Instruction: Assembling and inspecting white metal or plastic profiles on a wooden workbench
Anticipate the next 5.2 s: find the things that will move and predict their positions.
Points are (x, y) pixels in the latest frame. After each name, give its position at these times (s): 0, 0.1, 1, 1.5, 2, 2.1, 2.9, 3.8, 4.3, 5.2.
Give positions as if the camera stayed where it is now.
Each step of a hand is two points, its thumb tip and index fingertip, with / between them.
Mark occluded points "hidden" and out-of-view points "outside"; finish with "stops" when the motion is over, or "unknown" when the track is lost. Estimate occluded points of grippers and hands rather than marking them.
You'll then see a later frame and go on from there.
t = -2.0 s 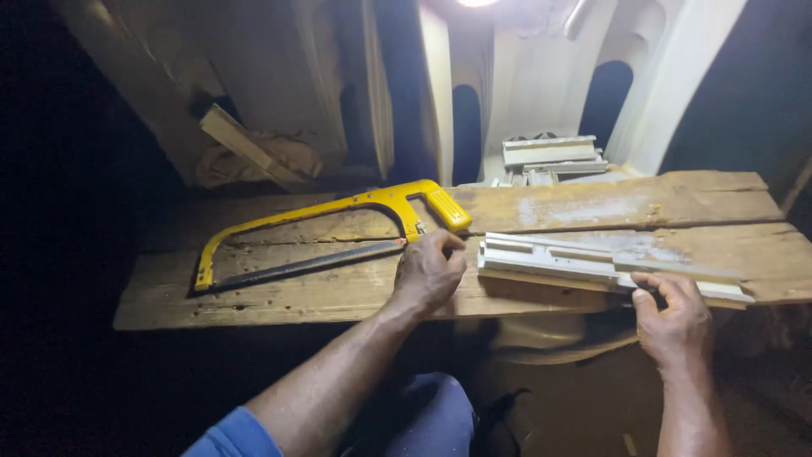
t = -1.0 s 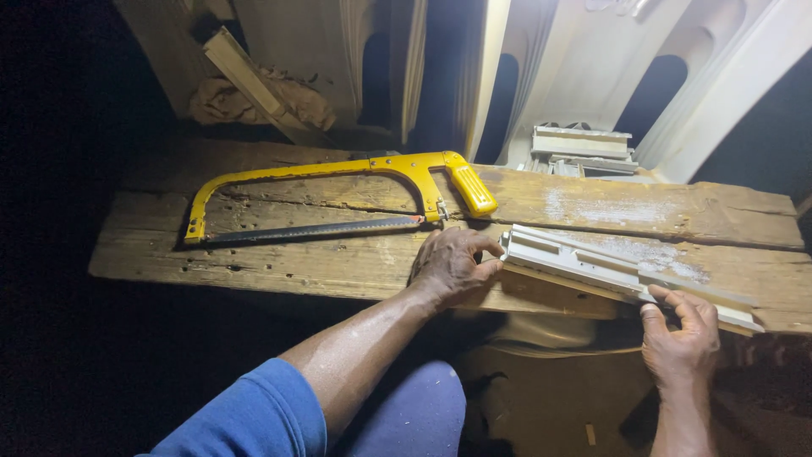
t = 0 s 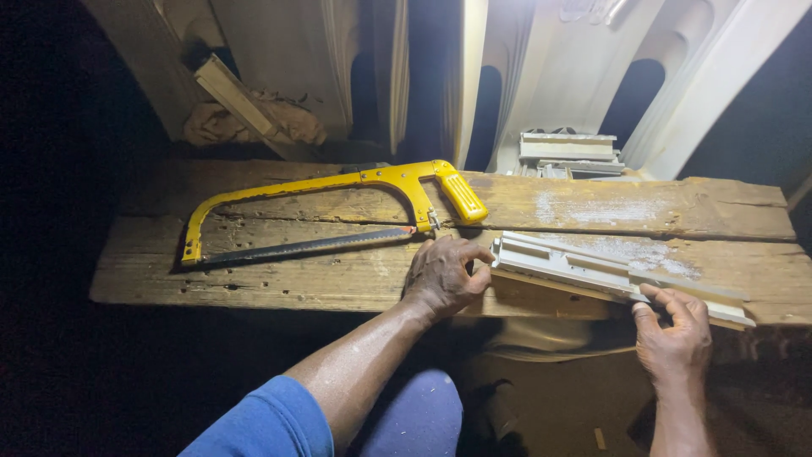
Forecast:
left hand: (483, 272)/(492, 267) (482, 271)/(491, 266) (496, 269)/(497, 262) (499, 266)/(497, 259) (497, 268)/(497, 261) (497, 268)/(497, 261) (488, 269)/(486, 264) (495, 270)/(487, 264) (494, 269)/(486, 250) (491, 272)/(489, 231)
right hand: (644, 306)/(646, 287) (644, 306)/(647, 286) (627, 301)/(630, 289) (623, 299)/(629, 293) (625, 300)/(630, 293) (625, 301)/(630, 294) (631, 303)/(633, 292) (627, 300)/(633, 294) stops

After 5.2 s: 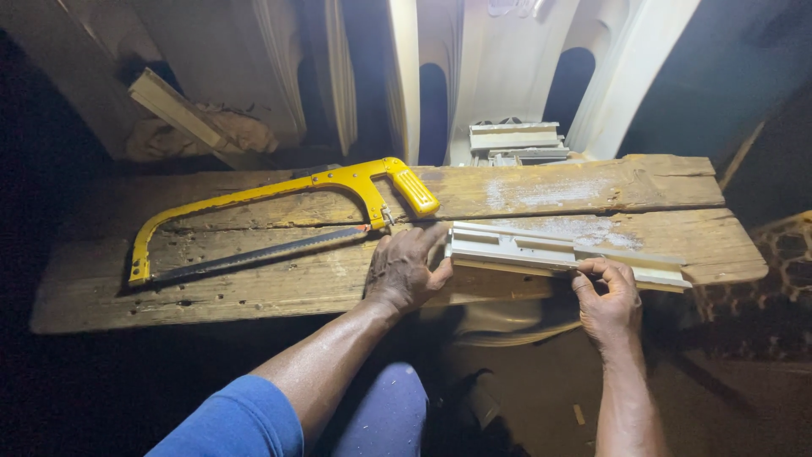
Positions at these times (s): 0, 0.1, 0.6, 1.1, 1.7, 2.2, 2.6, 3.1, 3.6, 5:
right hand: (578, 276)/(582, 270) (578, 277)/(582, 271) (594, 272)/(596, 264) (564, 291)/(567, 281) (538, 302)/(554, 284) (539, 300)/(549, 299) (543, 299)/(551, 291) (546, 294)/(554, 282) (547, 292)/(554, 296) (511, 267)/(513, 218)

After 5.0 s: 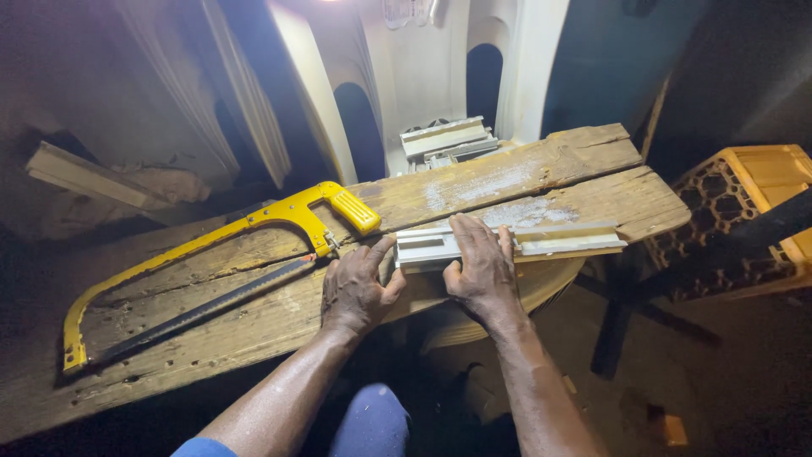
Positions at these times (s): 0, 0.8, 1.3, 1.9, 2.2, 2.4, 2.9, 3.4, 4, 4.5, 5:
short white slotted profile: (454, 245) (455, 245) (494, 238) (488, 237) (470, 239) (461, 241) stops
left hand: (398, 272)/(392, 239) (397, 272)/(392, 240) (399, 272)/(392, 240) (399, 272)/(392, 240) (399, 272)/(392, 239) (399, 273)/(393, 240) (399, 271)/(392, 238) (402, 269)/(391, 253) (401, 265)/(395, 260) stops
right hand: (458, 265)/(450, 218) (448, 268)/(440, 218) (478, 230)/(524, 190) (499, 230)/(546, 230) (481, 238)/(530, 235) (472, 237)/(517, 236) (474, 243)/(517, 240) (525, 247)/(523, 241) (519, 251)/(520, 246) stops

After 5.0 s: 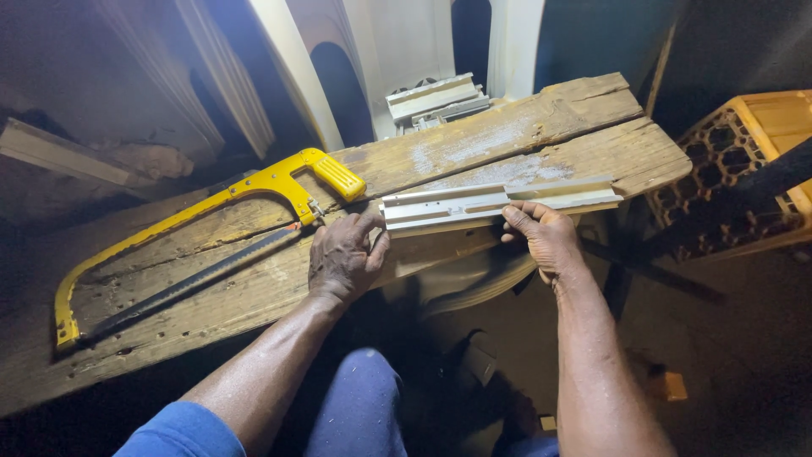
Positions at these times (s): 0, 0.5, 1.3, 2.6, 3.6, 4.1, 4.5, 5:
short white slotted profile: (445, 207) (445, 207) (446, 208) (465, 204) (453, 206) stops
right hand: (507, 209)/(509, 206) (504, 209)/(508, 206) (451, 208)/(456, 192) (451, 221)/(446, 202) (434, 224)/(431, 204) stops

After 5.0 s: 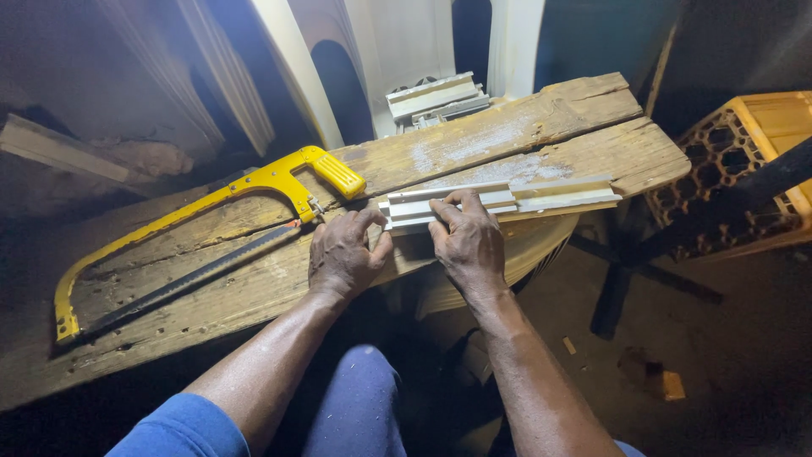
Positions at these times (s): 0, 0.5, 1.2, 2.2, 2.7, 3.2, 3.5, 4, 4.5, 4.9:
right hand: (431, 223)/(429, 203) (431, 226)/(430, 201) (422, 282)/(417, 233) (499, 256)/(513, 240) (506, 226)/(531, 219) (505, 227)/(568, 208) (451, 235)/(545, 209) (416, 234)/(526, 206) (421, 232)/(530, 206) (422, 229)/(528, 206)

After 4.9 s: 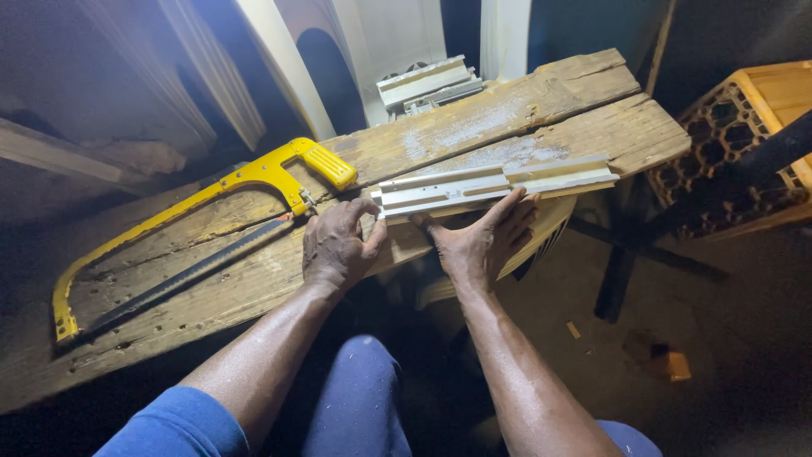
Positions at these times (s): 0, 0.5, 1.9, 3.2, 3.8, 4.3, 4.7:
right hand: (416, 218)/(522, 190) (412, 218)/(523, 189) (416, 208)/(418, 207) (505, 188)/(513, 182) (495, 189)/(504, 181) (503, 191)/(505, 179) (577, 192)/(591, 177)

